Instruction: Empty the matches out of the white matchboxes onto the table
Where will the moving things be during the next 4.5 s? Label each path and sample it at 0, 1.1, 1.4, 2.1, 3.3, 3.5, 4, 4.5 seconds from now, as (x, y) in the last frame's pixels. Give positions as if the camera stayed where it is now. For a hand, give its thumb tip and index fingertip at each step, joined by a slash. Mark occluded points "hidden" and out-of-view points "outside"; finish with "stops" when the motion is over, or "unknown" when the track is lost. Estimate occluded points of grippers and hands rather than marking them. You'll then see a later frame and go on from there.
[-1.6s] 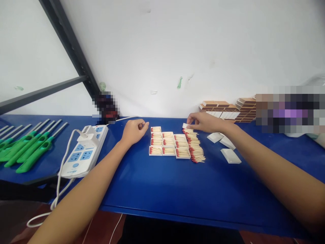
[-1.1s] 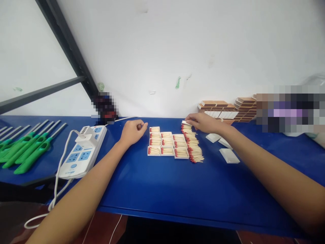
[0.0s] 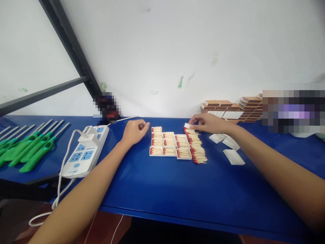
white matchbox tray: (189, 126) (188, 121) (188, 120) (189, 122) (221, 125) (223, 125) (237, 119) (245, 131)
right hand: (188, 127)/(190, 126) (189, 122)/(187, 118) (189, 121)/(187, 118) (190, 120)/(188, 123) (217, 127)/(218, 124) (220, 128)/(220, 126) (230, 123)/(231, 113) (239, 129)/(255, 130)

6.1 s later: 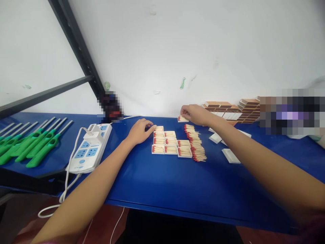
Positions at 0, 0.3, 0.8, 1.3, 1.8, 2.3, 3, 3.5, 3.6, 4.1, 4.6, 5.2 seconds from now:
white matchbox tray: (183, 119) (187, 118) (180, 130) (182, 134) (182, 138) (182, 138) (179, 121) (183, 116) (183, 117) (185, 118) (190, 118) (194, 118)
white matchbox tray: (216, 129) (216, 129) (216, 129) (216, 129) (216, 129) (216, 129) hidden hidden hidden hidden hidden (210, 119)
right hand: (183, 115)/(182, 116) (186, 114)/(185, 116) (179, 127)/(177, 127) (181, 136)/(181, 135) (180, 140)/(179, 137) (181, 143)/(179, 135) (177, 123)/(177, 120) (185, 114)/(181, 113) (187, 113)/(184, 114) (188, 118)/(188, 119) (194, 116)/(193, 119) (211, 130)/(212, 129)

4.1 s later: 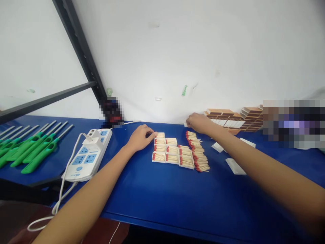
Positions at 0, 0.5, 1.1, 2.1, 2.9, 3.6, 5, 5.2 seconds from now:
white matchbox tray: (187, 125) (192, 125) (197, 126) stops
white matchbox tray: hidden hidden (215, 129) (184, 125) (188, 125) stops
white matchbox tray: (218, 147) (218, 147) (218, 147) hidden (188, 127) (179, 125) stops
white matchbox tray: (236, 167) (236, 167) (236, 167) (236, 167) (236, 167) (236, 167) (167, 125) (168, 124)
right hand: (190, 125)/(190, 126) (196, 124)/(195, 126) (214, 138)/(215, 137) (188, 126)/(188, 126) (193, 129)/(194, 130) (221, 145)/(221, 144) (167, 127)/(169, 126) (169, 126)/(171, 125)

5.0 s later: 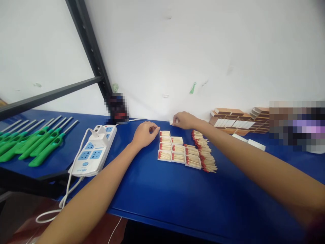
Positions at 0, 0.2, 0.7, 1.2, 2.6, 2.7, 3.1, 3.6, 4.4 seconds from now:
white matchbox tray: (242, 155) (242, 155) (242, 155) (243, 154) (159, 125) (156, 124) (156, 121) (167, 120) (167, 120)
white matchbox tray: (239, 146) (239, 146) (239, 146) (239, 146) hidden hidden (150, 122) (157, 119) (159, 118)
left hand: (159, 128)/(158, 132) (159, 129)/(158, 133) (160, 127)/(157, 132) (160, 128)/(157, 132) (155, 126)/(156, 127) (153, 125)/(154, 126) (153, 121)/(153, 121) (158, 128)/(156, 123) (156, 121)/(154, 116)
right hand: (172, 125)/(174, 124) (175, 124)/(176, 123) (194, 122)/(191, 120) (242, 148)/(243, 148) (162, 127)/(162, 128) (159, 126)/(160, 129) (157, 122)/(158, 120) (204, 131)/(205, 136) (252, 128)/(254, 132)

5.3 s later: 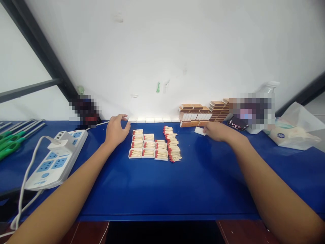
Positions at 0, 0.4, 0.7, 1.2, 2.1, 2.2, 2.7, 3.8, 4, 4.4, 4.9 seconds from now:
white matchbox tray: (200, 131) (173, 118) (166, 119) (161, 118) (161, 118) (161, 118) (161, 118) hidden hidden hidden hidden
white matchbox tray: (161, 155) (161, 155) (161, 155) (161, 155) (160, 155) (161, 155) (160, 157) (161, 130) (160, 133) (160, 133) (158, 137)
left hand: (129, 122)/(129, 117) (130, 123)/(131, 118) (131, 123)/(132, 119) (135, 125)/(137, 123) (138, 125)/(139, 126) (138, 125)/(139, 126) (138, 125)/(139, 127) (141, 127)/(141, 128) (144, 131)/(144, 132) (142, 129)/(142, 131) (141, 128)/(141, 130)
right hand: (206, 131)/(206, 134) (174, 115)/(170, 119) (167, 118)/(166, 117) (166, 130)/(166, 131) (161, 157)/(167, 153) (161, 156)/(167, 152) (160, 163)/(165, 160) (159, 136)/(163, 129) (159, 138)/(162, 130) (158, 139)/(160, 133) (157, 140)/(162, 136)

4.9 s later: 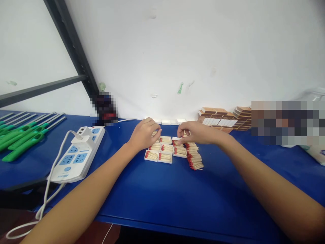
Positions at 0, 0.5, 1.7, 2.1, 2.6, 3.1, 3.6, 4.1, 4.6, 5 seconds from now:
white matchbox tray: (177, 140) (177, 141) (171, 117) (171, 119) (179, 120) (181, 122) (180, 121) (178, 120) (185, 121) (191, 122)
left hand: (161, 129)/(160, 131) (161, 130)/(160, 131) (155, 124)/(155, 127) stops
right hand: (177, 143)/(181, 139) (175, 147)/(180, 141) (171, 118)/(174, 117) (172, 123)/(173, 124) (175, 123)/(176, 122) (178, 125)/(178, 121) (181, 122)/(179, 118) (176, 122)/(174, 121) (175, 142)/(177, 137) (182, 162)/(188, 156)

